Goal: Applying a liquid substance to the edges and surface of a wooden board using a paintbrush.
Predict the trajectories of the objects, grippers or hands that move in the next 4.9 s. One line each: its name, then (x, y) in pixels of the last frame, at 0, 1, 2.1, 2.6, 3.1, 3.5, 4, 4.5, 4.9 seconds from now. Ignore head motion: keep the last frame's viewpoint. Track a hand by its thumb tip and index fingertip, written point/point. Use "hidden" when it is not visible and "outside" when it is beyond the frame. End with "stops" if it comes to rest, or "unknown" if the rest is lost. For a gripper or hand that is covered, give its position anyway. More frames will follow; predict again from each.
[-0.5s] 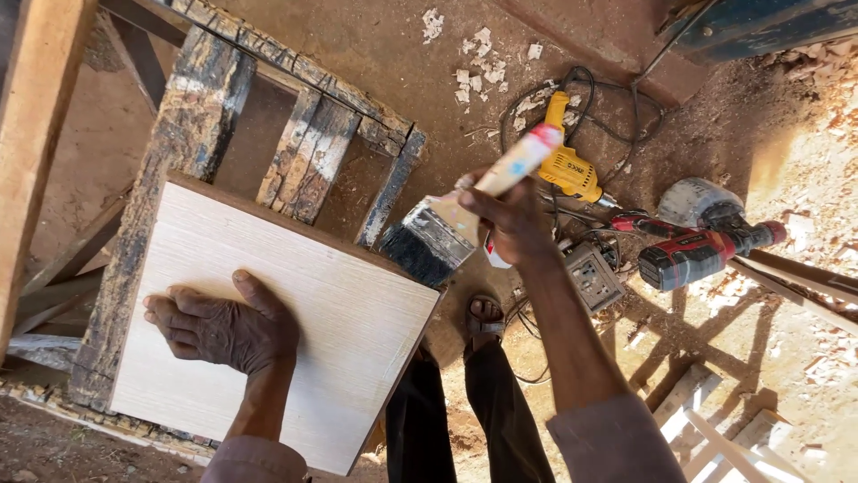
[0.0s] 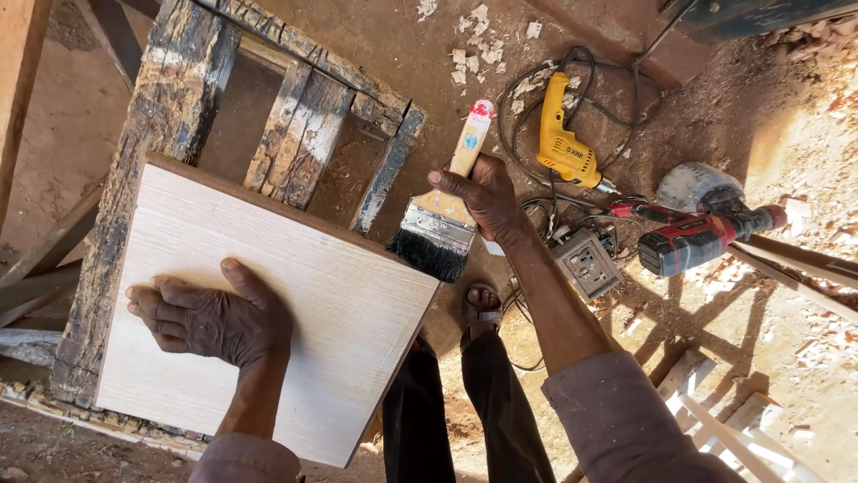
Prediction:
wooden-handled paintbrush with black bristles: (446, 205) (504, 243) (490, 249) (318, 166) (127, 63) (273, 140) (424, 201) (518, 257) (520, 288)
left hand: (226, 261)/(173, 279) (226, 262)/(168, 280) (226, 263)/(164, 282) (230, 261)/(151, 277) (226, 260)/(145, 275) (228, 261)/(147, 276) (235, 260)/(156, 276) (226, 261)/(161, 282) (213, 258)/(145, 287)
right hand: (434, 176)/(451, 179) (490, 243)/(500, 232) (467, 252)/(463, 257) (287, 185)/(316, 167) (74, 56)/(124, 52) (240, 142)/(273, 139) (402, 197)/(421, 189) (512, 242)/(521, 240) (529, 282)/(533, 280)

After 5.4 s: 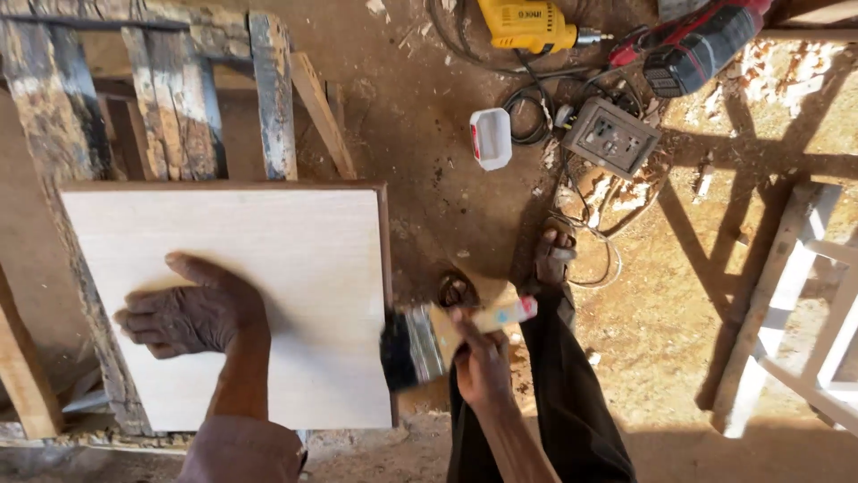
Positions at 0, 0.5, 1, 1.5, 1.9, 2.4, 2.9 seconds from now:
wooden-handled paintbrush with black bristles: (453, 333) (456, 378) (460, 215) (443, 413) (443, 328) (562, 217) (567, 193)
right hand: (447, 329)/(461, 314) (451, 357)/(464, 371) (471, 204)/(484, 204) (442, 394)/(452, 406) (447, 312)/(456, 325) (584, 200)/(591, 217) (573, 185)/(574, 184)

